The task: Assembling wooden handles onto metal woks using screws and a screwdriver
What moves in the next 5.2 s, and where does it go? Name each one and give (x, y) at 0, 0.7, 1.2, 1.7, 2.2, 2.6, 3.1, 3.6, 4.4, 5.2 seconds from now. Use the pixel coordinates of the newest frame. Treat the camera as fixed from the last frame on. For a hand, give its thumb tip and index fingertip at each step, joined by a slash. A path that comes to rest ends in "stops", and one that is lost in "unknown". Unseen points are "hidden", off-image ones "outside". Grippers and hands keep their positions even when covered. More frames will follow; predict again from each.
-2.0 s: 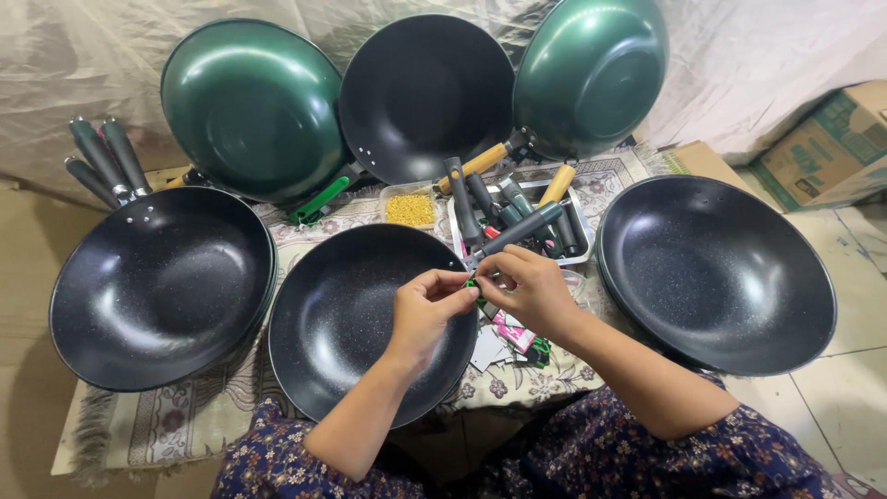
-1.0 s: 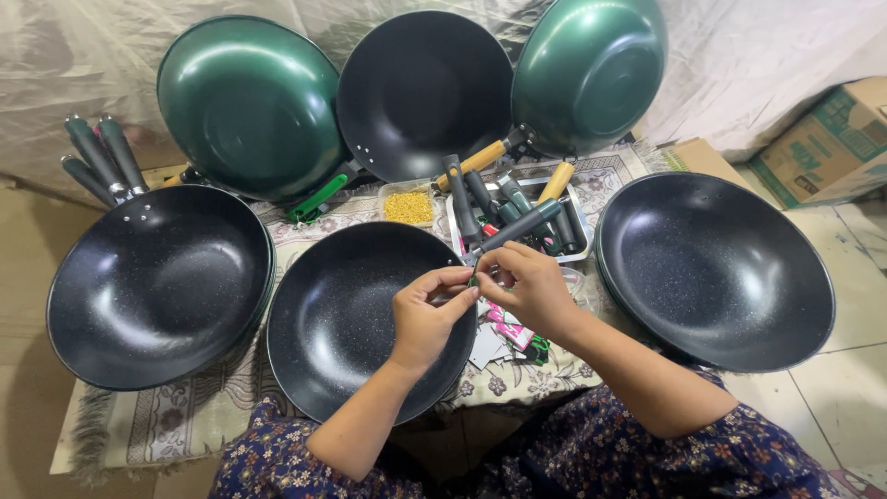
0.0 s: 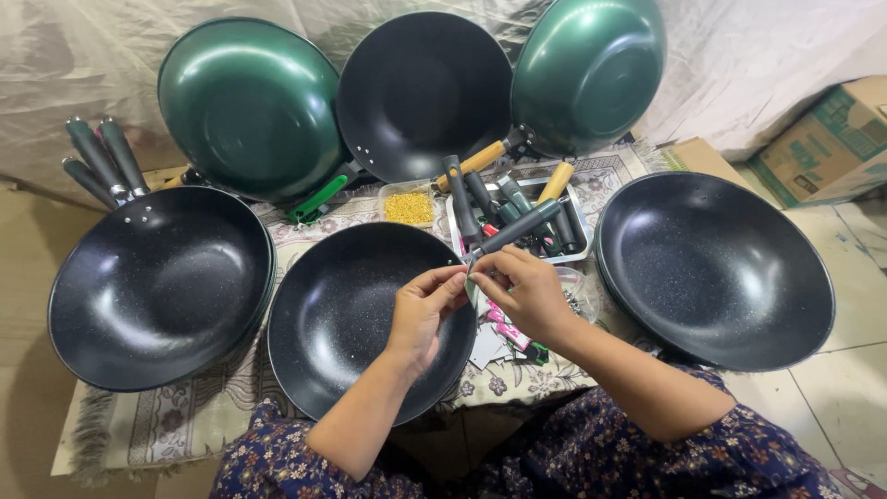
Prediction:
small green and white tag with gold chain: (470, 290) (473, 298) (460, 291) (436, 274) (431, 271) (450, 278) (466, 301) (467, 301) (464, 286) (474, 290)
left hand: (467, 273)/(467, 263) (461, 277)/(467, 278) (447, 272)/(458, 282) (419, 257)/(430, 268) (413, 254)/(425, 265) (434, 259)/(438, 271) (461, 274)/(461, 285) (447, 272)/(458, 280) (435, 259)/(444, 266) (444, 264)/(452, 274)
right hand: (475, 274)/(476, 271) (471, 279)/(469, 276) (470, 278)/(467, 275) (478, 271)/(480, 269) (487, 270)/(488, 268) (480, 279)/(484, 276) (471, 296)/(471, 294) (475, 298)/(474, 296) (486, 278)/(490, 274) (486, 276)/(479, 263)

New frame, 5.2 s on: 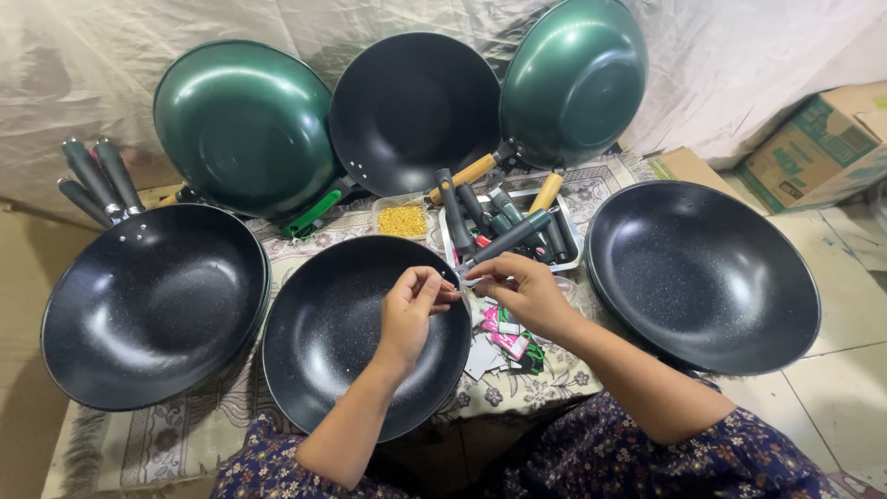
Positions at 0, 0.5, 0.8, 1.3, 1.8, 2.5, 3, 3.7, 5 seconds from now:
small green and white tag with gold chain: (464, 299) (475, 308) (480, 295) (516, 250) (544, 214) (546, 228) stops
left hand: (434, 275)/(443, 284) (459, 283)/(462, 293) (470, 265)/(475, 273) (519, 209)/(527, 214) (547, 205)/(543, 203) (549, 205)/(546, 208) (548, 201)/(543, 203) (548, 203)/(541, 204) (541, 204)/(537, 205)
right hand: (476, 286)/(469, 273) (478, 298)/(470, 288) (480, 283)/(479, 268) (526, 218)/(528, 210) (559, 206)/(561, 206) (562, 209)/(560, 213) (556, 206)/(553, 213) (559, 201)/(552, 203) (555, 200)/(545, 203)

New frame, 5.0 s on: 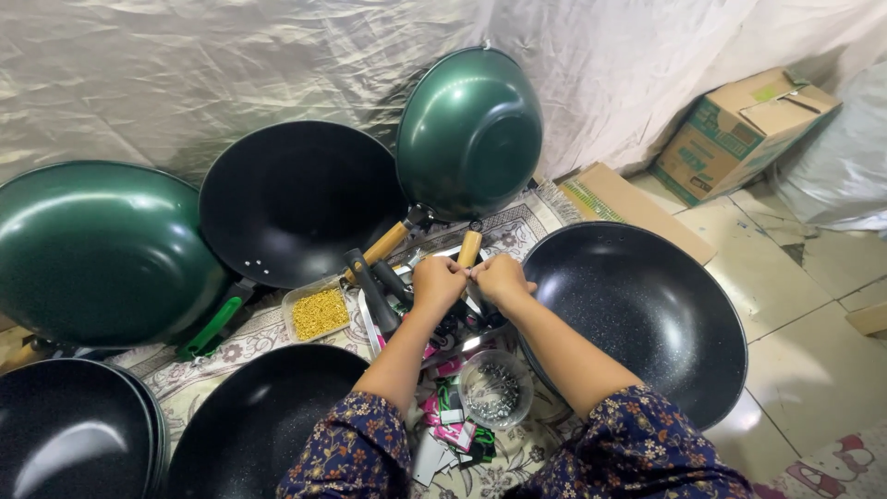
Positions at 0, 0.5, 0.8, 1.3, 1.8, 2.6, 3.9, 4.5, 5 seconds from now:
left hand: (466, 272)/(462, 272) (465, 270)/(461, 270) (462, 268)/(460, 274) (457, 263)/(453, 270) (460, 253)/(463, 260) (456, 257)/(460, 264) (463, 256)/(459, 264) (468, 268)/(467, 252) (470, 269)/(467, 260)
right hand: (478, 271)/(468, 274) (476, 274)/(466, 274) (469, 272)/(468, 270) (468, 273)/(467, 271) (481, 272)/(472, 270) (472, 278)/(463, 267) (466, 262)/(467, 254) stops

